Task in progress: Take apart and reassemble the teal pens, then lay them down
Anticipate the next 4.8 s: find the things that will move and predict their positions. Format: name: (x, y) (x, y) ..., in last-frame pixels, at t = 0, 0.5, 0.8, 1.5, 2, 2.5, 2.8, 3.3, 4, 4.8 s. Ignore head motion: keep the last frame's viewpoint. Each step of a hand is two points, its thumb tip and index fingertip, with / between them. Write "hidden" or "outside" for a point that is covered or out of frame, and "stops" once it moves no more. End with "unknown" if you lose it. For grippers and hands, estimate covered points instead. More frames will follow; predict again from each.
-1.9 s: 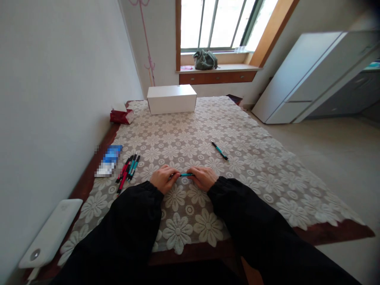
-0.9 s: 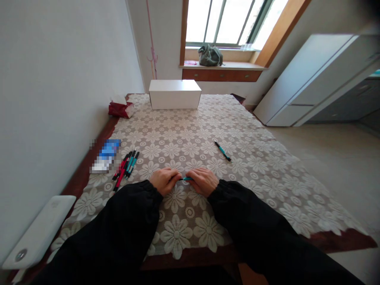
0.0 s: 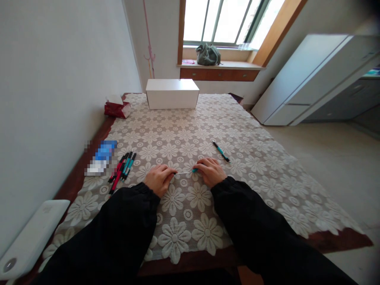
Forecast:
teal pen barrel: (195, 170) (196, 163) (196, 163) (196, 163) (196, 163) (196, 169) (196, 170) (196, 170) (203, 166) (202, 166)
thin white ink refill: (184, 173) (185, 177) (186, 174) (185, 177) (190, 178) stops
left hand: (173, 175)/(177, 174) (176, 180)/(179, 177) (171, 177)/(174, 174) (176, 179)/(176, 179) (174, 178)/(174, 179) (170, 174)/(174, 174) (169, 173)/(173, 175) (171, 173)/(173, 177) (171, 182)/(175, 179) (171, 181)/(173, 180)
right hand: (199, 169)/(193, 169) (190, 176)/(189, 178) (194, 171)/(193, 174) (191, 175)/(192, 177) (199, 169)/(195, 168) (201, 167)/(197, 168) (202, 167)/(196, 169) (201, 166)/(197, 169) (208, 163)/(204, 164) (201, 175)/(202, 176)

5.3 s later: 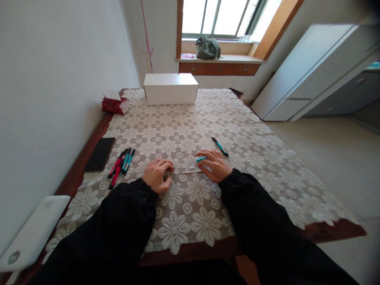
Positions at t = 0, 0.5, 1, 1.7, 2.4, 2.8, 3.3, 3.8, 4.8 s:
thin white ink refill: (191, 172) (191, 172) (191, 172) (189, 172) (185, 173) (184, 173) (184, 173) (183, 174) (180, 176)
left hand: (167, 178)/(172, 173) (166, 170)/(168, 167) (167, 169)/(168, 167) (170, 175)/(173, 170) (174, 173)/(174, 174) (173, 173)/(174, 174) (174, 173)/(175, 174) (176, 175)/(177, 176) (182, 180)/(181, 175)
right hand: (201, 167)/(198, 168) (202, 164)/(199, 164) (201, 163)/(200, 164) (197, 170)/(198, 171) (195, 172)/(195, 174) (195, 171)/(195, 173) (194, 172)/(194, 174) (189, 174)/(189, 176) (187, 175)/(187, 176)

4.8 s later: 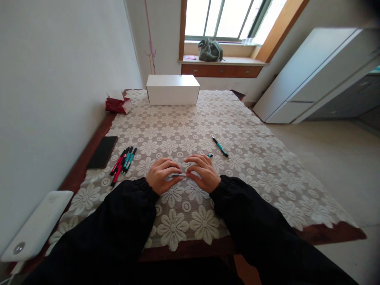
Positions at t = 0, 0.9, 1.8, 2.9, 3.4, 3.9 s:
teal pen barrel: (208, 157) (192, 170) (189, 177) (199, 171) (201, 167) (201, 161)
thin white ink refill: (180, 175) (182, 175) (182, 177) (185, 174) (187, 175) (186, 167)
left hand: (182, 179)/(182, 174) (180, 174)/(179, 174) (182, 179)/(181, 177) (175, 177)/(179, 173) (177, 175)/(177, 176) (173, 169)/(174, 170)
right hand: (187, 174)/(187, 175) (189, 172)/(188, 172) (187, 181)/(182, 176) (200, 167)/(201, 162) (201, 164)/(206, 159) (200, 162)/(197, 162)

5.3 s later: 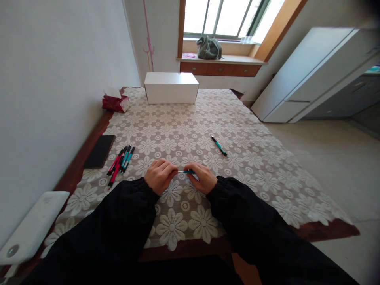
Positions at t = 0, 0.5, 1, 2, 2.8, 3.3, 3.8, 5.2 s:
left hand: (177, 171)/(176, 173) (176, 171)/(176, 170) (176, 171)/(174, 172) (174, 169)/(171, 172) (174, 170)/(172, 173) (174, 170)/(171, 174) (172, 169)/(170, 173) (168, 170)/(172, 159)

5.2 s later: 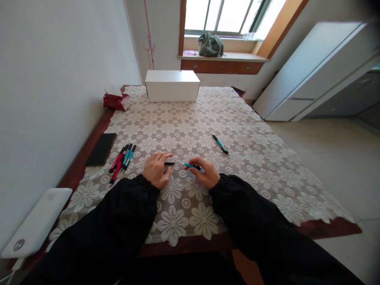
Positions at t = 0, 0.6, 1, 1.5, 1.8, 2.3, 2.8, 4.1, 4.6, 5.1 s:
black pen grip tip: (170, 164) (167, 157) (167, 158) (168, 159) (171, 160) (174, 164) stops
left hand: (169, 168)/(173, 157) (165, 160)/(168, 157) (165, 161)/(168, 158) (166, 161)/(170, 159) (169, 162)/(172, 160) (174, 166)/(175, 163) (175, 166)/(175, 165) (174, 165)/(173, 165) (174, 166)/(174, 161) (174, 165)/(173, 161)

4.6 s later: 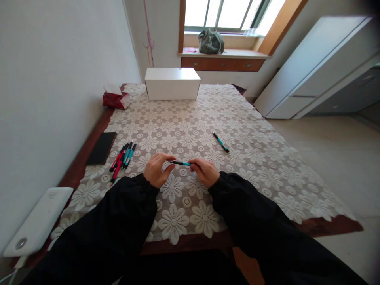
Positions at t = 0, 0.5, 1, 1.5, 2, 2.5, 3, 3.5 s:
teal pen barrel: (188, 165) (188, 165) (187, 165) (188, 164) (189, 163) (190, 165) (218, 145) (216, 142)
black pen grip tip: (177, 162) (177, 163) (177, 164) (178, 163) (178, 164) (178, 163) (213, 137) (211, 137)
left hand: (175, 165)/(174, 160) (174, 164)/(173, 160) (173, 161)/(171, 168) (174, 163)/(173, 164) (173, 162)/(172, 171) (172, 162)/(172, 165) (172, 165)/(173, 164) (166, 161)/(167, 162)
right hand: (191, 166)/(187, 166) (191, 166)/(187, 166) (191, 166)/(186, 166) (191, 165)/(187, 165) (191, 164)/(189, 163) (190, 167)/(188, 166) (220, 149)/(224, 147) (220, 150)/(220, 147)

